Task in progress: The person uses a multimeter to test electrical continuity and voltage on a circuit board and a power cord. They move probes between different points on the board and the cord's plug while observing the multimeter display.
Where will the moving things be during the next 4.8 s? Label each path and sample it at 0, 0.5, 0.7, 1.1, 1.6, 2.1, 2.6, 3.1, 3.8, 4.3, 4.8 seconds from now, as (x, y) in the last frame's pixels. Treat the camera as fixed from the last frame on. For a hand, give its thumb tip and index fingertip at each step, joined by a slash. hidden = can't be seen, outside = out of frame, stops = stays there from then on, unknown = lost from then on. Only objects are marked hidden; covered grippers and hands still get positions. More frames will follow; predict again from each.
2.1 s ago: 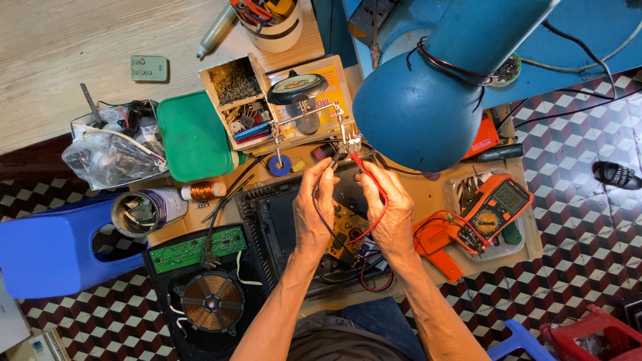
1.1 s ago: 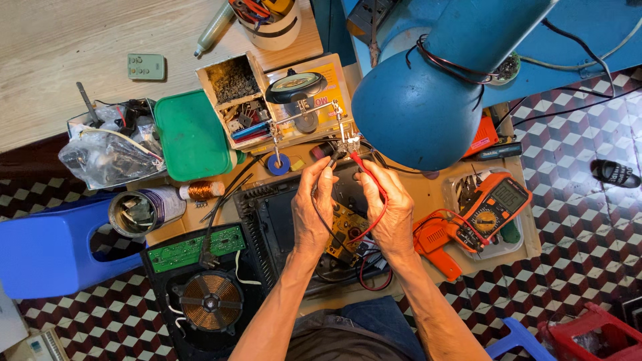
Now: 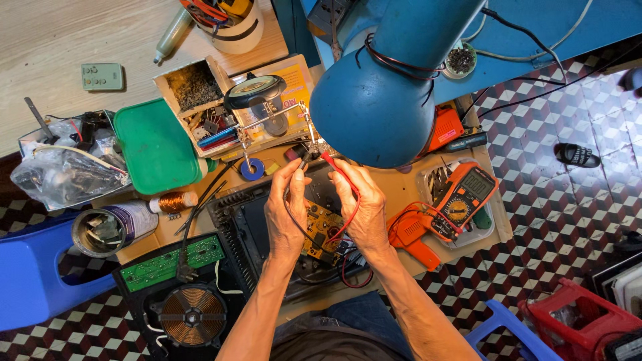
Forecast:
red multimeter probe: (330, 161) (330, 162) (331, 162) (329, 163) (329, 161) (331, 160) (332, 160) (333, 159) (327, 160) (317, 207) (334, 292)
black multimeter probe: (304, 161) (304, 164) (303, 163) (304, 163) (304, 162) (304, 162) (305, 161) (306, 161) (301, 162) (318, 225) (333, 301)
left hand: (298, 174)/(299, 162) (298, 176)/(301, 166) (297, 175)/(299, 165) (299, 176)/(301, 166) (299, 174)/(300, 163) (298, 173)/(299, 161) (300, 173)/(301, 162) (300, 172)/(302, 162) (295, 174)/(297, 163) (320, 237)/(317, 206) (325, 294)/(340, 279)
right hand: (335, 176)/(334, 159) (337, 178)/(336, 161) (337, 178)/(337, 162) (337, 179)/(336, 164) (337, 177)/(335, 163) (338, 176)/(336, 159) (338, 176)/(337, 159) (340, 175)/(337, 159) (336, 175)/(333, 162) (334, 243)/(322, 214) (366, 332)/(333, 315)

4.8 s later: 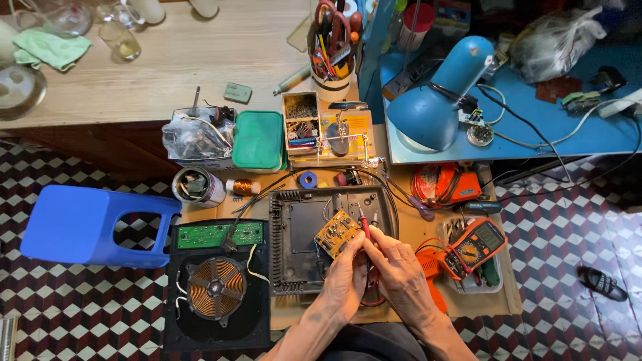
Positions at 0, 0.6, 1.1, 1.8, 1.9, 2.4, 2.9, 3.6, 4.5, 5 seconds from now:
red multimeter probe: (366, 229) (382, 304) (316, 245) (278, 191) (297, 189) (330, 179) (336, 175) stops
black multimeter probe: (360, 246) (382, 271) (438, 301) (470, 257) (424, 232) (378, 187) (377, 181) (377, 179) (373, 178) (370, 180)
left hand: (357, 236)/(367, 234) (376, 276)/(391, 290) (315, 245)/(299, 220) (263, 189)/(272, 187) (292, 191)/(301, 187) (335, 180)/(336, 175) (339, 178)/(341, 172) stops
right hand: (379, 269)/(365, 236) (394, 302)/(391, 266) (431, 293)/(436, 280) (495, 274)/(481, 257) (448, 249)/(437, 234) (384, 192)/(383, 187) (384, 187)/(382, 181) (381, 188)/(381, 182) (379, 189)/(379, 180) (375, 191)/(375, 181)

